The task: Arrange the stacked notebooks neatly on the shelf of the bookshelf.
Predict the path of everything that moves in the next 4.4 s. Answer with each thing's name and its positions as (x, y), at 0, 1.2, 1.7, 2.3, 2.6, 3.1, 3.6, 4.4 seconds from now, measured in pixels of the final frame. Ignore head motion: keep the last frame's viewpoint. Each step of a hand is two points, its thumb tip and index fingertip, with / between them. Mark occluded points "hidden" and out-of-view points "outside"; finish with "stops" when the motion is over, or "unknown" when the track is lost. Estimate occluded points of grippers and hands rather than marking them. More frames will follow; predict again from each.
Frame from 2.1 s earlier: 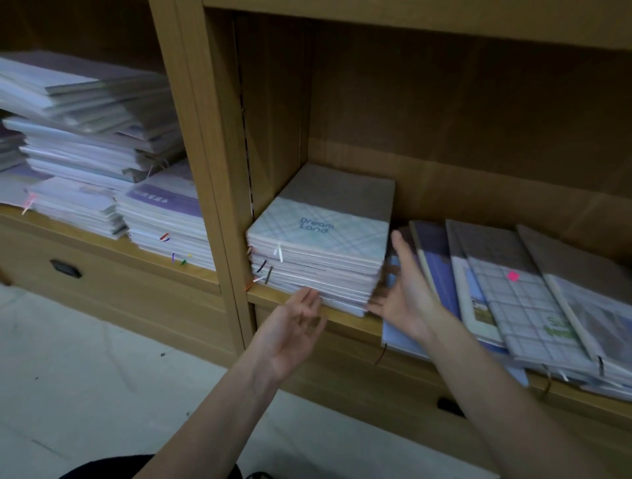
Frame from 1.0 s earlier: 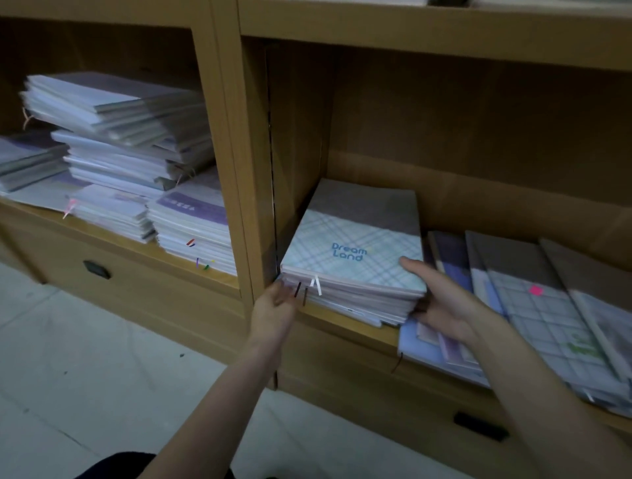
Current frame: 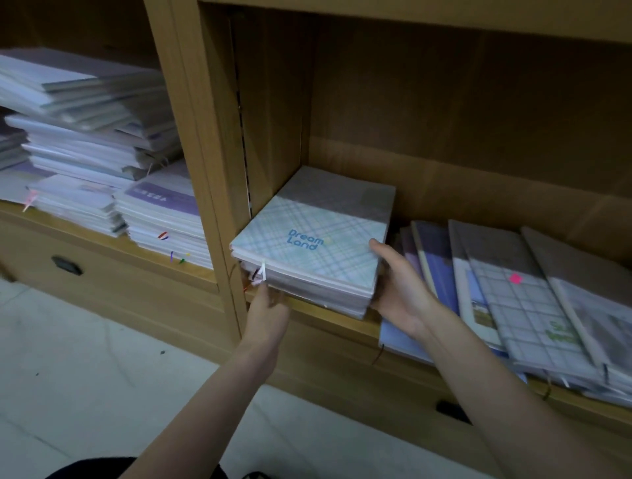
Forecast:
left hand: (284, 306)/(279, 270) (304, 276)/(274, 250) (314, 291)/(284, 268) (288, 295)/(275, 263) (315, 329)/(300, 285) (305, 326)/(294, 282) (310, 320)/(312, 283) (399, 313)/(385, 259)
right hand: (362, 243)/(352, 244) (337, 284)/(364, 217) (340, 303)/(367, 266) (346, 301)/(370, 259) (356, 308)/(362, 275) (367, 325)/(367, 278) (363, 327)/(360, 301) (528, 313)/(519, 287)

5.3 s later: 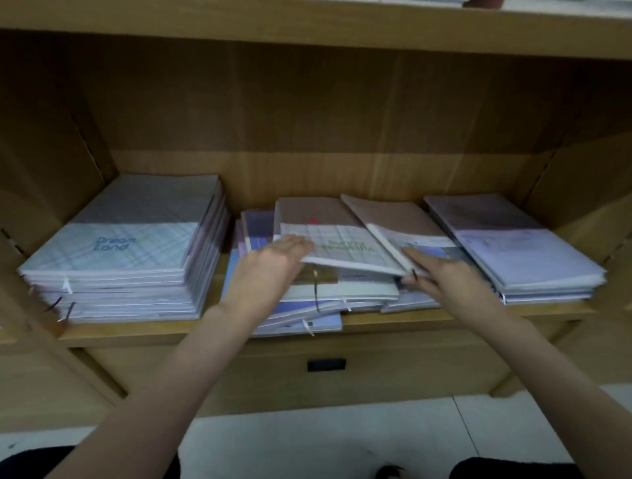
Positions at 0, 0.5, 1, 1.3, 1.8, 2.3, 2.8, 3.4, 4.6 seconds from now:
grid-patterned Sunny Beautiful notebook: (334, 235) (345, 205) (406, 246) (404, 242) (421, 244) stops
stack of notebooks with yellow landscape cover: (291, 284) (291, 284) (291, 284) (299, 258) (295, 262) stops
left hand: (298, 263)/(315, 242) (285, 208)/(283, 195) (363, 280)/(356, 263) (310, 310)/(333, 265) (277, 311)/(306, 272) (259, 329)/(223, 264) (240, 325)/(208, 261) (233, 326)/(208, 261) (256, 272)/(252, 247)
right hand: (404, 274)/(402, 239) (399, 217)/(366, 226) (457, 266)/(479, 263) (404, 268)/(440, 236) (378, 271)/(372, 249) (312, 316)/(338, 249) (311, 320)/(330, 250) (315, 327)/(319, 252) (312, 293)/(320, 261)

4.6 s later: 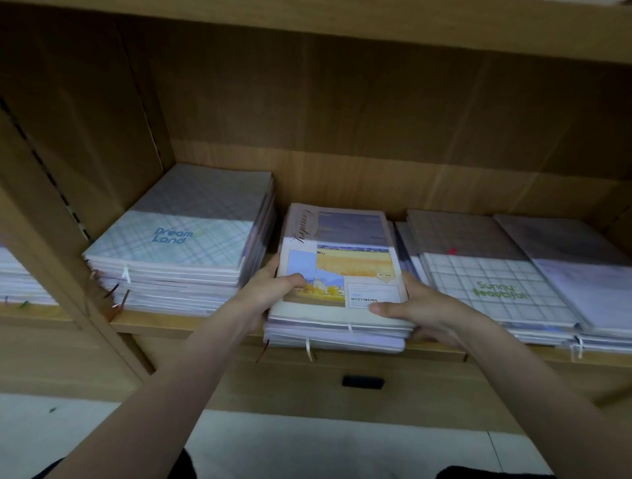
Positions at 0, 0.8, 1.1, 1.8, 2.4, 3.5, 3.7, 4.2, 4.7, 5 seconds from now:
stack of notebooks with yellow landscape cover: (339, 271) (330, 275) (333, 276) (330, 260) (333, 260) (330, 261) (333, 262) (331, 261) (320, 267) (320, 264)
left hand: (308, 281)/(304, 252) (298, 294)/(295, 295) (273, 341)/(264, 300) (274, 314)/(280, 273) (283, 306)/(288, 273) (261, 291)/(269, 279) (288, 305)/(282, 244) (266, 310)/(278, 245) (265, 334)/(262, 308) (278, 316)/(272, 309)
right hand: (365, 310)/(372, 276) (353, 349)/(372, 286) (377, 348)/(384, 263) (363, 324)/(384, 255) (364, 327)/(366, 281) (359, 325)/(361, 256) (355, 320)/(361, 261) (366, 331)/(362, 255) (286, 316)/(268, 265) (281, 317)/(265, 296)

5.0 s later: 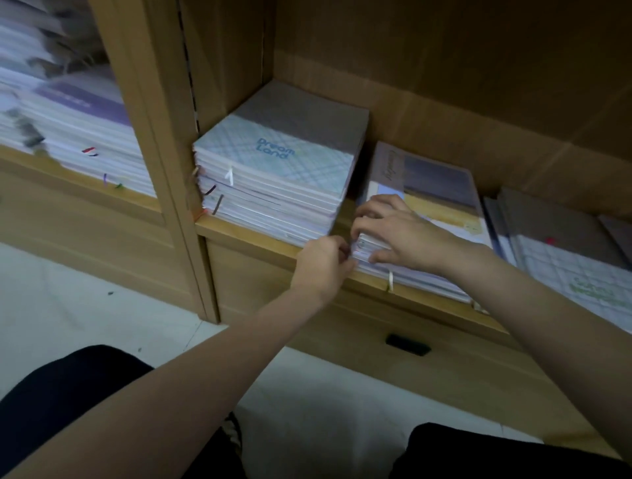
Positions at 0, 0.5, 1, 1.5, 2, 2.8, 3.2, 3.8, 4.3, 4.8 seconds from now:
left hand: (356, 258)/(349, 251) (358, 246)/(357, 234) (363, 253)/(363, 218) (369, 248)/(367, 227) (352, 278)/(357, 221) (345, 264)/(350, 228) (341, 267)/(355, 241) (338, 269)/(352, 230) (343, 258)/(345, 238) (345, 254)/(347, 242)
right hand: (362, 259)/(349, 235) (364, 250)/(351, 229) (372, 257)/(356, 208) (371, 262)/(359, 210) (408, 288)/(408, 219) (425, 289)/(442, 214) (466, 313)/(468, 263) (455, 298)/(457, 266) (452, 289)/(466, 277) (453, 293)/(468, 285)

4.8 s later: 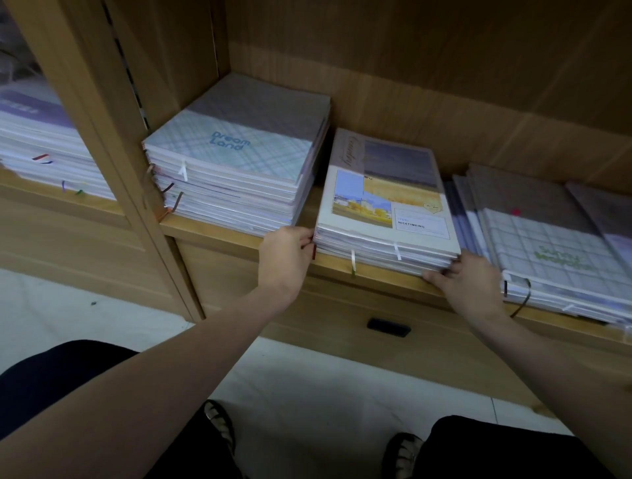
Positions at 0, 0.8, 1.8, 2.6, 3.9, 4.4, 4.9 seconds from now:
left hand: (311, 241)/(314, 229) (339, 233)/(326, 191) (332, 241)/(323, 191) (329, 230)/(322, 198) (318, 238)/(321, 197) (316, 229)/(318, 200) (321, 226)/(318, 200)
right hand: (422, 271)/(437, 262) (438, 251)/(443, 219) (428, 261)/(440, 215) (434, 256)/(444, 218) stops

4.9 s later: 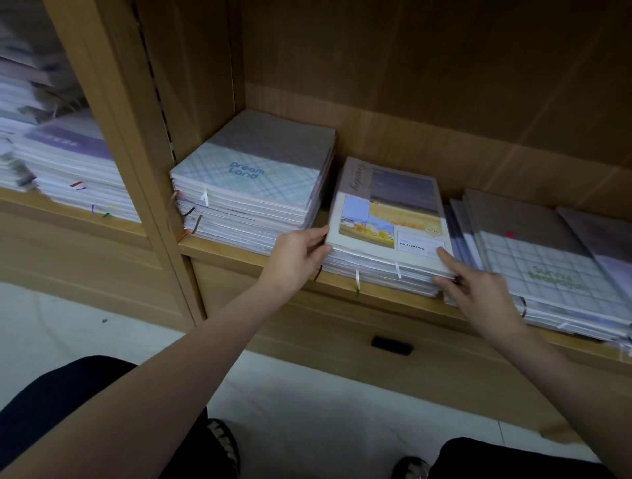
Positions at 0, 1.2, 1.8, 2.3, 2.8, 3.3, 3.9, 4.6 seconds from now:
left hand: (328, 247)/(325, 223) (328, 259)/(327, 238) (314, 267)/(323, 241) (313, 266)/(320, 254) (317, 265)/(323, 244) (312, 260)/(324, 253) (325, 274)/(334, 221) (490, 287)/(508, 246)
right hand: (434, 277)/(438, 242) (401, 272)/(416, 226) (416, 299)/(432, 227) (421, 290)/(428, 227) (418, 283)/(451, 230) (418, 283)/(424, 260) (414, 292)/(430, 245) (559, 320)/(577, 275)

